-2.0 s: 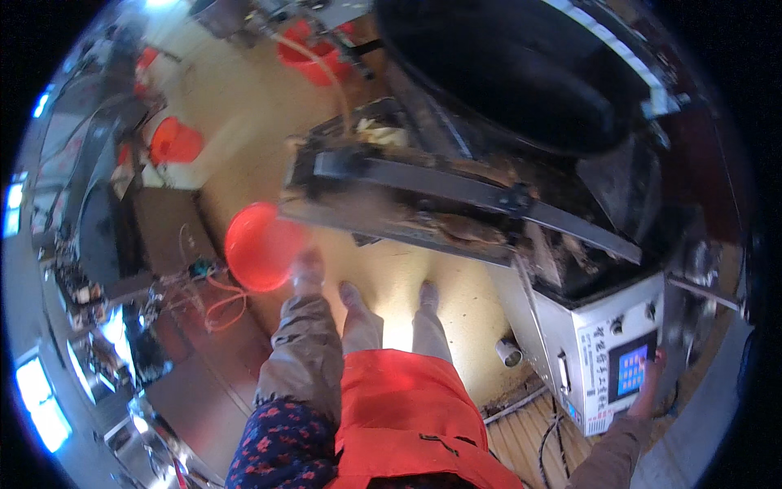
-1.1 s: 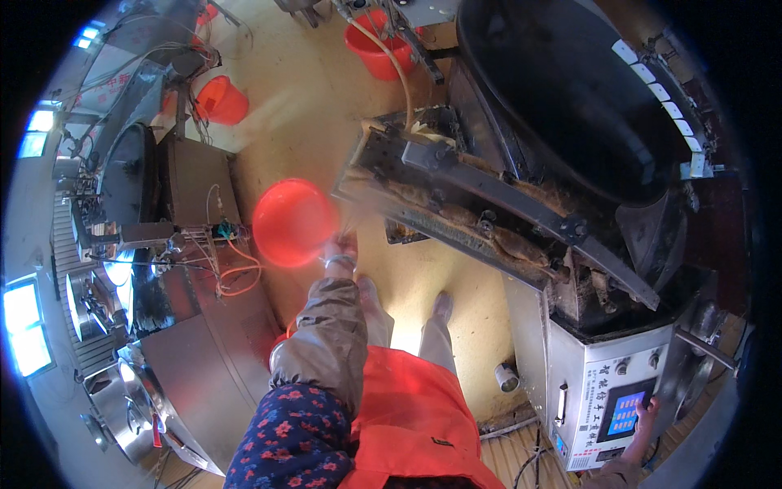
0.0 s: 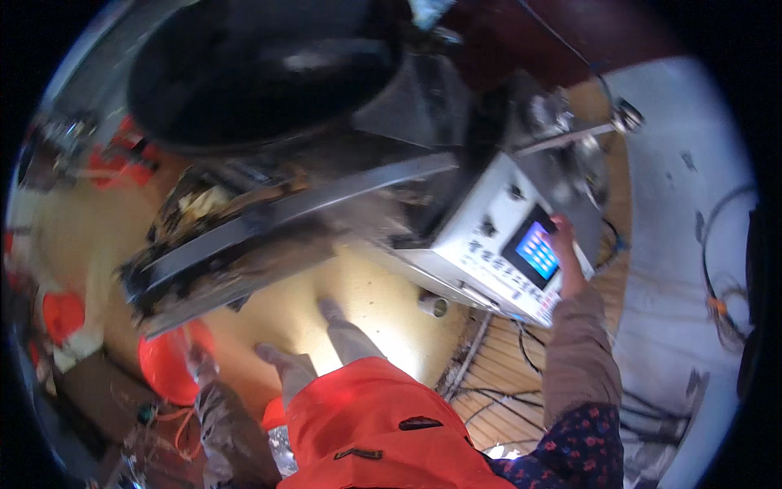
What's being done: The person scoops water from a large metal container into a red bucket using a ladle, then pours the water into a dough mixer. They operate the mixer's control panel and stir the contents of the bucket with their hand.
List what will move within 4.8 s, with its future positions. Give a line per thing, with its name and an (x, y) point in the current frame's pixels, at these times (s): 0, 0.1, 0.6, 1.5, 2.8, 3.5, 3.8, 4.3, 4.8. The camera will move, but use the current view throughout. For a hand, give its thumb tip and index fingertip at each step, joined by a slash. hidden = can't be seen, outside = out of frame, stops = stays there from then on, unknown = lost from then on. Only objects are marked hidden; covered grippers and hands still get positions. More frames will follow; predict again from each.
red plastic bucket with liquid: (171, 363) (171, 363) (171, 363) (171, 363) (171, 363) (171, 363) (171, 356) (152, 334) (103, 315)
metal nozzle pipe with yellow hose: (187, 339) (188, 338) (185, 337) hidden (174, 373) (178, 362) (173, 361) (125, 351) (79, 329)
left hand: (195, 344)/(195, 340) (187, 342)/(188, 339) (184, 348)/(185, 348) (197, 339)/(197, 340) (189, 336)/(191, 333) (223, 386)/(226, 386) (212, 375)/(214, 376) (175, 360)/(179, 370) (109, 341)/(111, 344)
right hand: (540, 235)/(551, 217) (540, 236)/(553, 220) (543, 238)/(552, 219) (557, 229)/(565, 213) (181, 363)/(170, 355) (193, 344)/(187, 338) (186, 346)/(185, 342) (145, 347)/(146, 344) (89, 327)/(95, 321)

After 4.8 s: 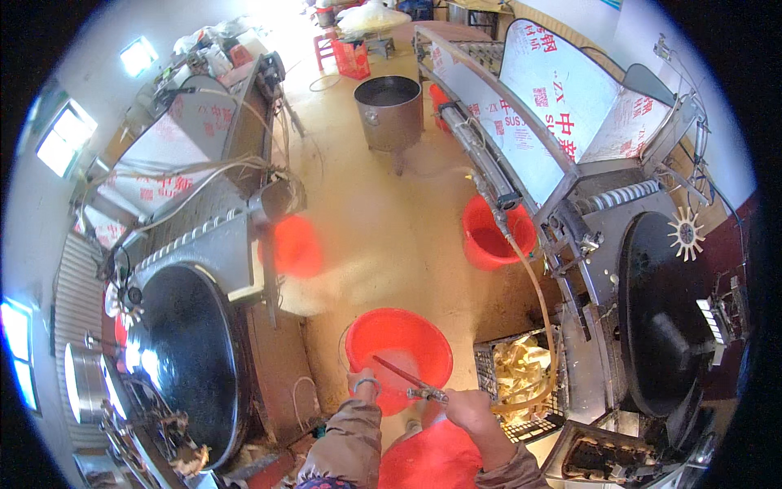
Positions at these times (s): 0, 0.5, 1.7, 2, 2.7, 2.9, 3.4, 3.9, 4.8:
red plastic bucket with liquid: (398, 358) (386, 249) (378, 210) (378, 195) stops
metal nozzle pipe with yellow hose: (408, 377) (413, 254) (394, 206) (388, 206) (422, 148) (483, 165) (512, 250) (501, 268) (504, 250)
left hand: (370, 373)/(359, 370) (357, 265)/(348, 263) (346, 213)/(343, 216) (357, 205)/(349, 210) (436, 66)/(445, 70) (541, 94)/(550, 103) (531, 163)/(540, 170) (415, 230)/(436, 234) (404, 207)/(415, 211)
right hand: (446, 402)/(451, 400) (435, 288)/(442, 288) (395, 224)/(404, 227) (391, 234)/(402, 234) (404, 259)/(420, 238) (454, 202)/(467, 201) (503, 221)/(491, 222) (506, 237)/(493, 237) (510, 221)/(497, 217)

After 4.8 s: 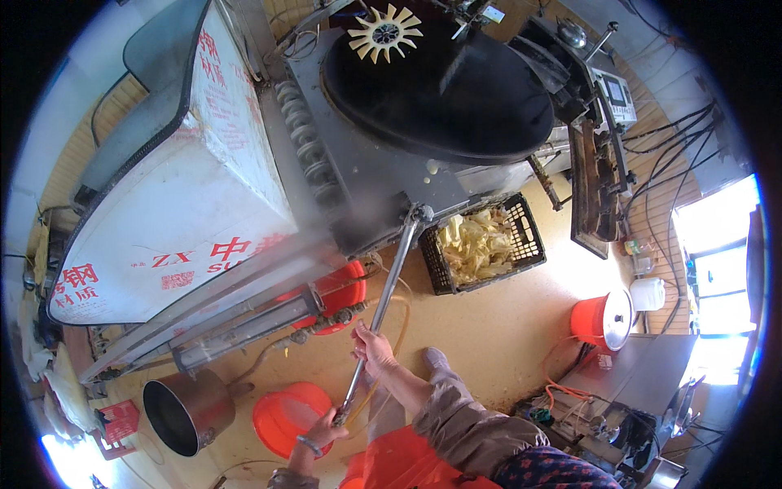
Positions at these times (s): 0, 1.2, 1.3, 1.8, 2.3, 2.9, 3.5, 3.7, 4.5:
red plastic bucket with liquid: (293, 419) (293, 419) (293, 419) (293, 419) (293, 419) (293, 419) (293, 419) (293, 419) (310, 411)
metal nozzle pipe with yellow hose: (380, 312) (404, 239) (408, 228) (411, 212) (411, 212) (411, 212) (411, 212) (411, 212) hidden
small pale dough scrap: (433, 166) hidden hidden hidden hidden (506, 190) hidden hidden hidden
left hand: (349, 432)/(343, 413) (369, 355)/(364, 341) (375, 337)/(369, 322) (467, 294)/(460, 265) (458, 184)/(423, 168) (488, 212)/(489, 195) (273, 481)/(266, 465) (285, 442)/(289, 435) (320, 425)/(321, 424)
right hand: (360, 320)/(356, 337) (451, 319)/(436, 325) (473, 336)/(459, 343) (524, 310)/(512, 319) (543, 297)/(532, 307) (543, 291)/(533, 304) (480, 356)/(477, 371) (451, 383)/(450, 395) (317, 397)/(320, 396)

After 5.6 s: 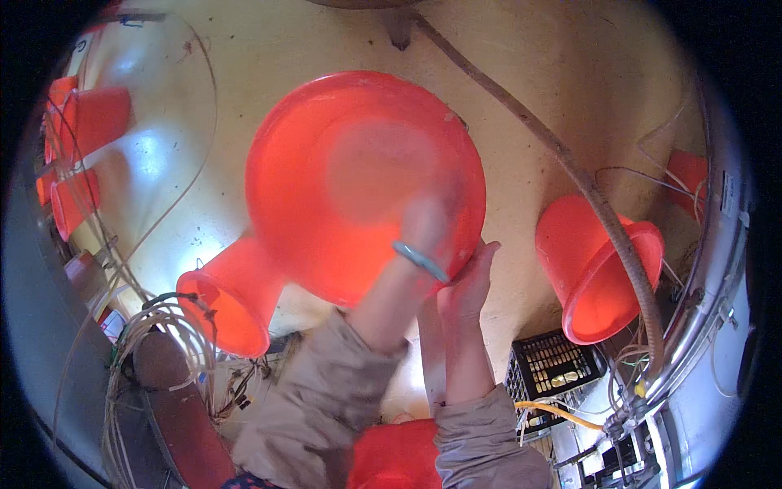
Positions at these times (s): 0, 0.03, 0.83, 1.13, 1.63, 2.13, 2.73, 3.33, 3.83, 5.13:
red plastic bucket with liquid: (364, 189) (363, 190) (358, 197) (356, 204) (355, 221) (374, 202) (372, 191) (355, 226) (371, 217) (381, 202)
left hand: (439, 191)/(448, 185) (453, 197)/(456, 189) (306, 180)/(312, 166) (415, 212)/(415, 200) (313, 194)/(306, 189) (457, 290)/(442, 262) (401, 311)/(399, 284) unknown
right hand: (500, 243)/(460, 218) (503, 244)/(459, 220) (444, 221)/(449, 195) (450, 220)/(456, 202) (431, 231)/(442, 208) (485, 210)/(485, 195) (451, 238)/(494, 224) (433, 267)/(441, 227) (460, 252)/(471, 216) (463, 228)/(497, 209)

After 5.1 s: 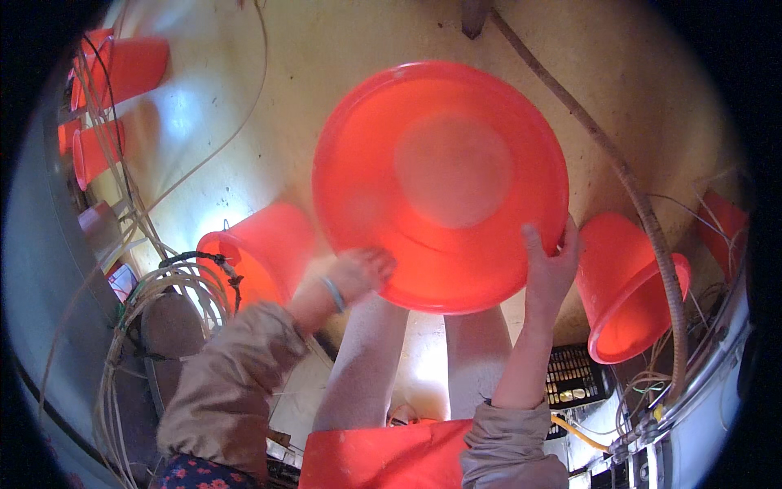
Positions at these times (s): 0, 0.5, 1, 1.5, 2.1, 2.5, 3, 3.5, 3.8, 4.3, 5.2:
red plastic bucket with liquid: (440, 187) (431, 182) (414, 187) (434, 180) (443, 160) (465, 168) (473, 177) (473, 176) (454, 179) (465, 175) (459, 188)
left hand: (380, 280)/(387, 260) (482, 311)/(480, 274) (391, 162)/(380, 156) (417, 264)/(405, 240) (533, 228)/(527, 210) (356, 171)/(366, 139) (379, 115)/(365, 87) (546, 239)/(573, 232) (428, 144)/(425, 128) (360, 134)/(381, 113) (526, 276)/(512, 244)
right hand: (528, 228)/(560, 215) (515, 260)/(541, 232) (497, 255)/(518, 221) (528, 230)/(544, 218) (542, 222)/(551, 214) (543, 237)/(555, 228) (533, 247)/(549, 239) (532, 247)/(545, 234) (534, 243)/(551, 228) (537, 233)/(554, 219) (586, 251)/(542, 218)

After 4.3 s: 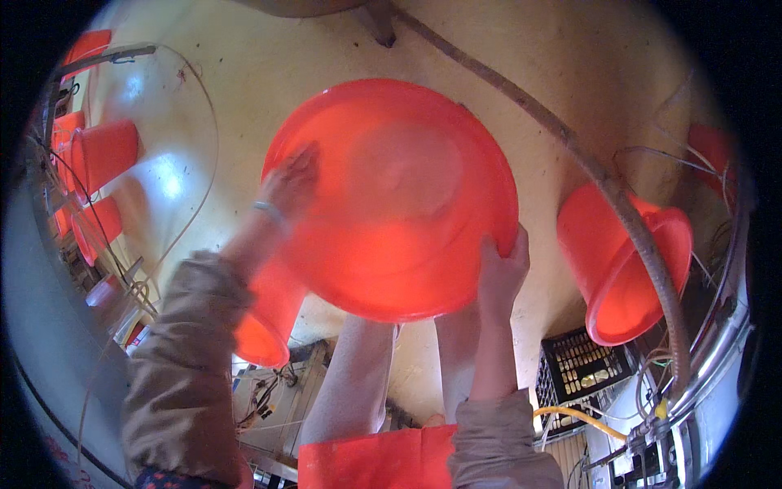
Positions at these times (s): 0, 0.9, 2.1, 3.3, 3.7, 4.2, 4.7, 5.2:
red plastic bucket with liquid: (390, 199) (383, 215) (379, 215) (362, 234) (362, 234) hidden hidden hidden
left hand: (301, 180)/(313, 156) (490, 280)/(470, 250) (408, 215)/(403, 211) (303, 293)/(288, 277) (332, 377)/(329, 361) outside outside outside
right hand: (486, 235)/(503, 215) (551, 239)/(494, 215) (471, 237)/(481, 223) outside outside outside outside outside

